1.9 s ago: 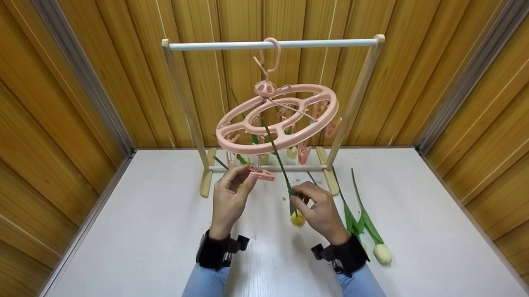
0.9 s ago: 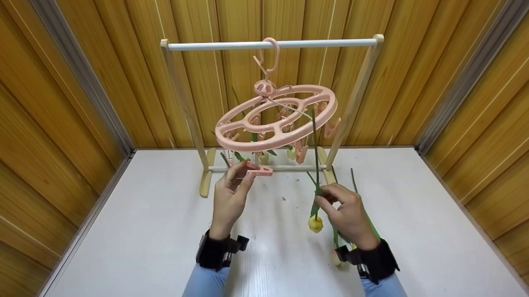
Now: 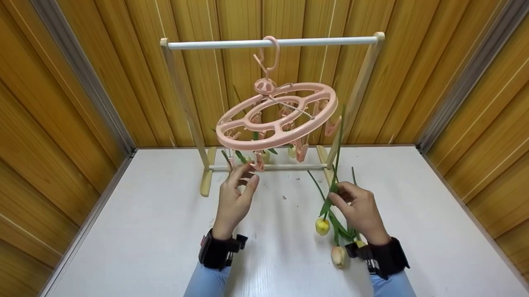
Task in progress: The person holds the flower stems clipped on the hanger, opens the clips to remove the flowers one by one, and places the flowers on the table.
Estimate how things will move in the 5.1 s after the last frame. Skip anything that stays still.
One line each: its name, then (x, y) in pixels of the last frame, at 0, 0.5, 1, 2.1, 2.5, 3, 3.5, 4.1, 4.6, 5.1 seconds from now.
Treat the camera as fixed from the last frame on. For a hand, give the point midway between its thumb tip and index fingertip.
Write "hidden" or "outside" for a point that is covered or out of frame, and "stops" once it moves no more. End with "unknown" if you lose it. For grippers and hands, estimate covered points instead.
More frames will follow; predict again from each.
pale yellow tulip: (332, 190) (336, 191) (334, 198) (322, 214) (318, 219) (313, 223) (311, 226) (311, 228) (311, 228) (311, 232)
left hand: (260, 171) (265, 174) (268, 177) (276, 180) (275, 181) stops
right hand: (334, 196) (336, 197) (335, 200) (324, 210) (319, 214) (315, 219) (316, 223) (318, 224) (318, 224) (322, 221)

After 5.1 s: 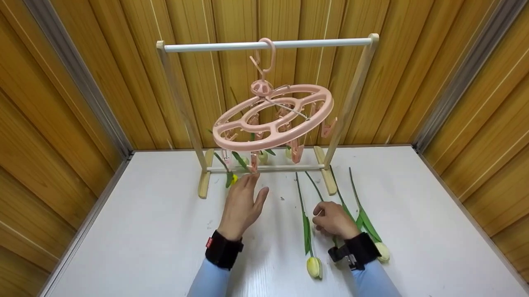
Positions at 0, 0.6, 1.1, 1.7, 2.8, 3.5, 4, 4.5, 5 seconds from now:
bright yellow tulip: (229, 173) (229, 173) (229, 173) (229, 173) (253, 182) (266, 189) (272, 193) (275, 193) (278, 192)
left hand: (269, 183) (250, 192) (230, 183) (225, 165) (247, 169) (259, 178) (265, 180) stops
right hand: (319, 222) (317, 217) (308, 216) (291, 204) (269, 198) (268, 194) (272, 200) (276, 202) (278, 201)

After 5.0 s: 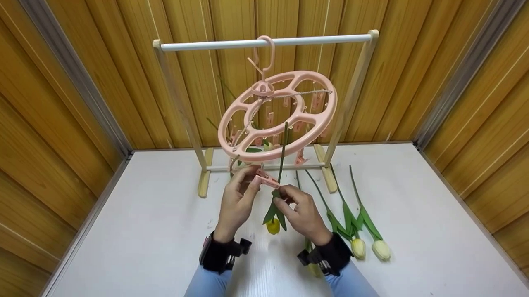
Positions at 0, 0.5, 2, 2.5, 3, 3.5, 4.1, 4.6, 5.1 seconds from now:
bright yellow tulip: (278, 191) (279, 191) (280, 191) (281, 191) (283, 192) (288, 191) (307, 188) (321, 186) (327, 187)
right hand: (278, 200) (280, 199) (282, 197) (282, 199) (284, 199) (291, 199) (309, 195) (323, 191) (327, 191)

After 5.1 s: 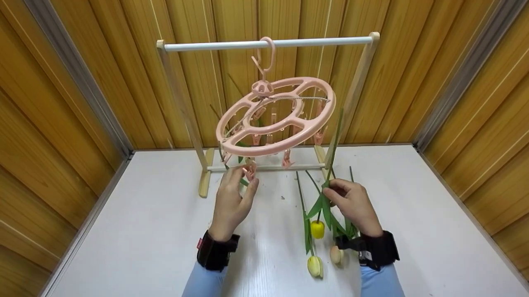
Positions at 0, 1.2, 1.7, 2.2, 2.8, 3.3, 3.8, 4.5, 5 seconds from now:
bright yellow tulip: (326, 187) (308, 202) (299, 210) (295, 216) (291, 221) (290, 223) (288, 224) stops
right hand: (327, 191) (311, 199) (302, 210) (298, 215) (299, 222) (296, 225) stops

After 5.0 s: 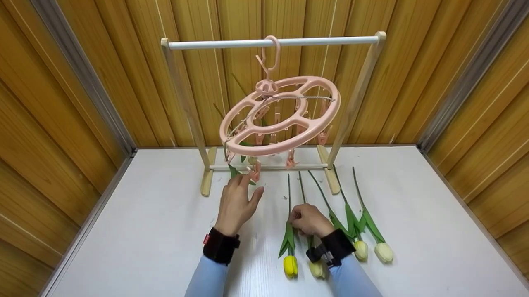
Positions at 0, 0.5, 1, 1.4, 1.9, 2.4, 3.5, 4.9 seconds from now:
cream white tulip: (233, 171) (233, 171) (233, 171) (233, 171) (233, 171) (245, 179) (267, 196) (275, 195)
left hand: (262, 184) (257, 179) (241, 174) (232, 167) (235, 163) (242, 165) (265, 174) (271, 181)
right hand: (297, 227) (299, 223) (300, 216) (294, 210) (289, 205) (288, 206) (272, 208) (275, 206)

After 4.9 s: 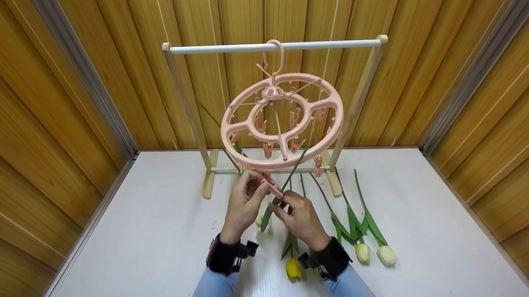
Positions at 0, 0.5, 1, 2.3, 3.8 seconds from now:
right hand: (277, 209) (281, 207) (284, 204) stops

